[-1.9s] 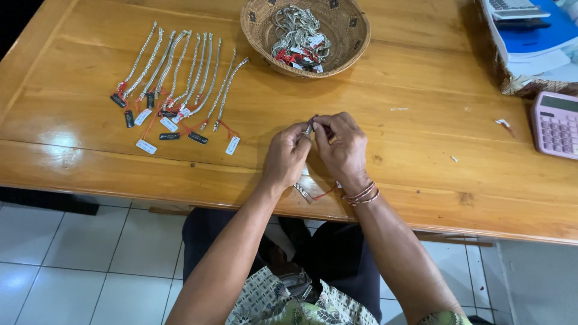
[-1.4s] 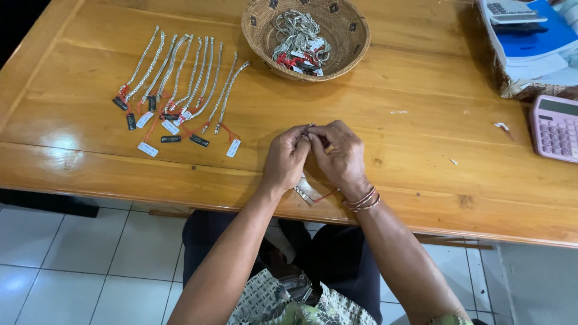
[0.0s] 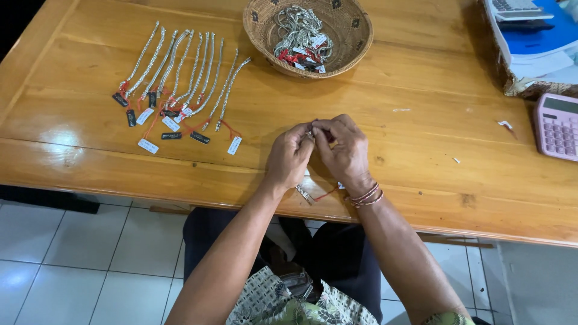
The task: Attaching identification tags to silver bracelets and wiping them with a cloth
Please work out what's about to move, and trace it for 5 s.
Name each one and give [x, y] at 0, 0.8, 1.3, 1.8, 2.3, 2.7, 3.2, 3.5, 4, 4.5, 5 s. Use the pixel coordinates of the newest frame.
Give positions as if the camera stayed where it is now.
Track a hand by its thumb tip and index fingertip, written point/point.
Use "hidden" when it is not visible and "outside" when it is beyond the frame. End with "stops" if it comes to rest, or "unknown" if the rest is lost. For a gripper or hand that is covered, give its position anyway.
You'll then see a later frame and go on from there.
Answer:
silver chain bracelet with tag: [300, 188] [298, 187] [298, 187] [295, 182] [296, 184] [294, 184] [293, 188] [293, 188] [295, 189] [300, 196] [303, 200]
small maroon polishing cloth: [315, 125] [310, 124] [312, 127] [315, 130] [310, 134] [310, 134] [315, 130] [316, 128] [326, 118] [313, 129] [315, 129]
left hand: [312, 134]/[325, 126] [308, 136]/[319, 133] [305, 134]/[320, 130] [298, 125]/[311, 130] [301, 124]/[311, 141] [302, 125]/[310, 144] [306, 127]/[311, 147] [307, 127]/[313, 148] [310, 131]/[319, 141] [311, 136]/[312, 134] [311, 143]/[309, 143]
right hand: [317, 128]/[314, 123] [314, 131]/[310, 129] [312, 132]/[308, 129] [324, 125]/[320, 123] [315, 129]/[316, 127] [314, 130]/[315, 130] [320, 127]/[321, 125] [322, 125]/[321, 123] [334, 119]/[333, 118] [312, 134]/[312, 130] [316, 132]/[315, 130]

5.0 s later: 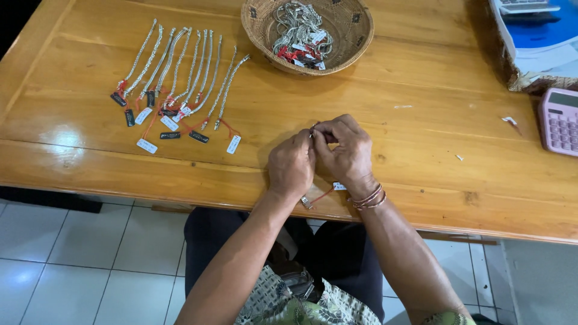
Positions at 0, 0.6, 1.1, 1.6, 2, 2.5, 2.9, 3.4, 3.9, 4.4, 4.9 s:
silver chain bracelet with tag: [304, 200] [304, 201] [305, 199] [306, 200] [305, 190] [297, 183] [296, 173] [297, 170] [297, 171] [331, 143] [330, 159]
small maroon polishing cloth: [315, 128] [325, 129] [319, 133] [315, 137] [314, 139] [305, 134] [306, 138] [311, 144] [316, 150] [336, 153] [339, 150]
left hand: [312, 142]/[310, 142] [313, 141]/[311, 142] [310, 141]/[308, 142] [309, 140]/[307, 148] [307, 133]/[309, 135] [297, 131]/[309, 140] [294, 127]/[305, 143] [300, 128]/[306, 137] [289, 122]/[298, 127] [320, 126]/[319, 124] [325, 181]/[325, 172]
right hand: [317, 131]/[315, 129] [330, 128]/[330, 126] [324, 134]/[325, 133] [316, 134]/[314, 132] [319, 139]/[316, 137] [305, 139]/[303, 134] [302, 147]/[304, 145] [304, 141]/[305, 139] [326, 154]/[322, 152] [345, 148]/[341, 151] [336, 137]/[332, 145]

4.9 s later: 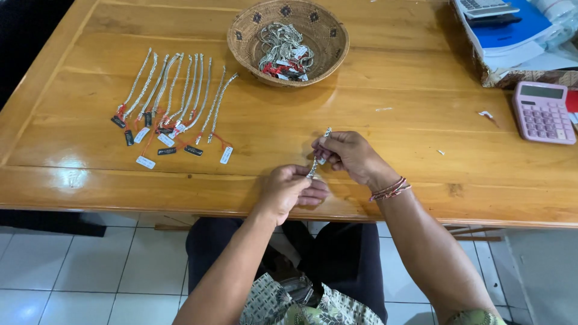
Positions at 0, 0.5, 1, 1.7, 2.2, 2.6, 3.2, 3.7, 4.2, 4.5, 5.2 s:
silver chain bracelet with tag: [316, 161] [311, 154] [314, 158] [321, 174] [325, 178] [327, 178] [323, 185] [321, 186] [323, 186] [326, 188] [326, 190]
small maroon polishing cloth: [323, 152] [327, 176] [330, 184] [318, 189] [323, 189] [322, 191] [318, 204] [316, 206] [326, 198] [320, 209] [320, 207]
left hand: [313, 182]/[313, 174] [319, 171]/[320, 174] [323, 173]/[322, 177] [313, 199]/[325, 181] [318, 208]/[330, 183] [321, 212]/[332, 185] [317, 220]/[327, 189] [319, 225]/[324, 186] [324, 233]/[326, 184] [322, 230]/[323, 182] [320, 230]/[315, 180]
right hand: [319, 140]/[317, 147] [330, 178]/[326, 172] [335, 176]/[326, 176] [315, 192]/[311, 195] [320, 190]/[310, 201] [323, 190]/[314, 204] [309, 205]/[306, 214] [309, 205]/[308, 216] [326, 196]/[321, 215] [317, 208]/[321, 220] [317, 207]/[318, 211]

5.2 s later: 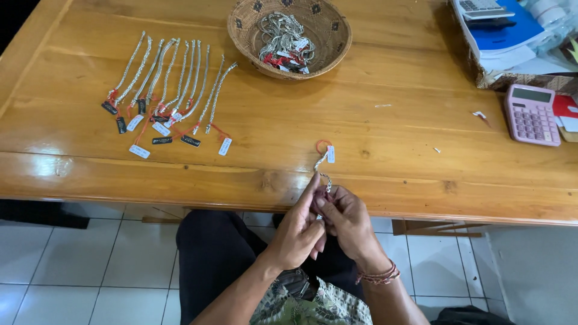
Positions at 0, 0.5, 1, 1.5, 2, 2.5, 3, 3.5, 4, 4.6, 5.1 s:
silver chain bracelet with tag: [328, 182] [325, 182] [323, 181] [322, 188] [323, 190] [318, 196] [319, 204] [321, 205] [325, 224] [332, 230] [330, 230]
small maroon polishing cloth: [321, 200] [329, 194] [330, 193] [329, 202] [324, 203] [318, 211] [321, 207] [322, 228] [329, 214] [335, 202] [332, 208]
left hand: [321, 222]/[317, 172] [329, 221]/[325, 215] [327, 223]/[325, 236] [321, 229]/[323, 242] [316, 235]/[316, 248] [317, 236]/[318, 241] [317, 240]/[319, 246] [316, 247]/[319, 253] [322, 257]/[319, 265] [325, 267]/[318, 277] [327, 268]/[337, 265]
right hand: [318, 200]/[319, 204] [328, 187]/[328, 210] [324, 194]/[319, 212] [323, 201]/[313, 214] [318, 207]/[309, 199] [316, 206]/[305, 198] [320, 202]/[312, 214] [316, 209]/[310, 201] [327, 196]/[321, 205] [342, 181]/[327, 204] [338, 182]/[321, 203]

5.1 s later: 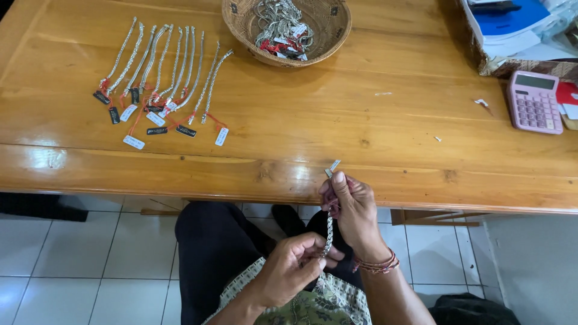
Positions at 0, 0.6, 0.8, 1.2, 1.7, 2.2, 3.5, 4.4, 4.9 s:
silver chain bracelet with tag: [330, 221] [318, 213] [315, 214] [321, 219] [320, 219] [322, 220] [321, 212] [303, 165] [308, 153]
small maroon polishing cloth: [332, 199] [320, 202] [321, 198] [328, 191] [328, 196] [332, 194] [335, 187] [354, 167] [331, 152]
left hand: [327, 260]/[337, 256] [321, 227]/[325, 231] [317, 228]/[320, 234] [319, 234]/[315, 249] [316, 239]/[316, 251] [318, 240]/[327, 241] [326, 224]/[332, 226] [304, 167]/[310, 169] [308, 153]/[313, 156]
right hand: [338, 173]/[321, 194] [313, 208]/[306, 193] [315, 204]/[311, 203] [325, 191]/[315, 209] [321, 193]/[312, 191] [329, 193]/[318, 188] [326, 191]/[314, 192] [351, 159]/[339, 177] [332, 149]/[328, 149]

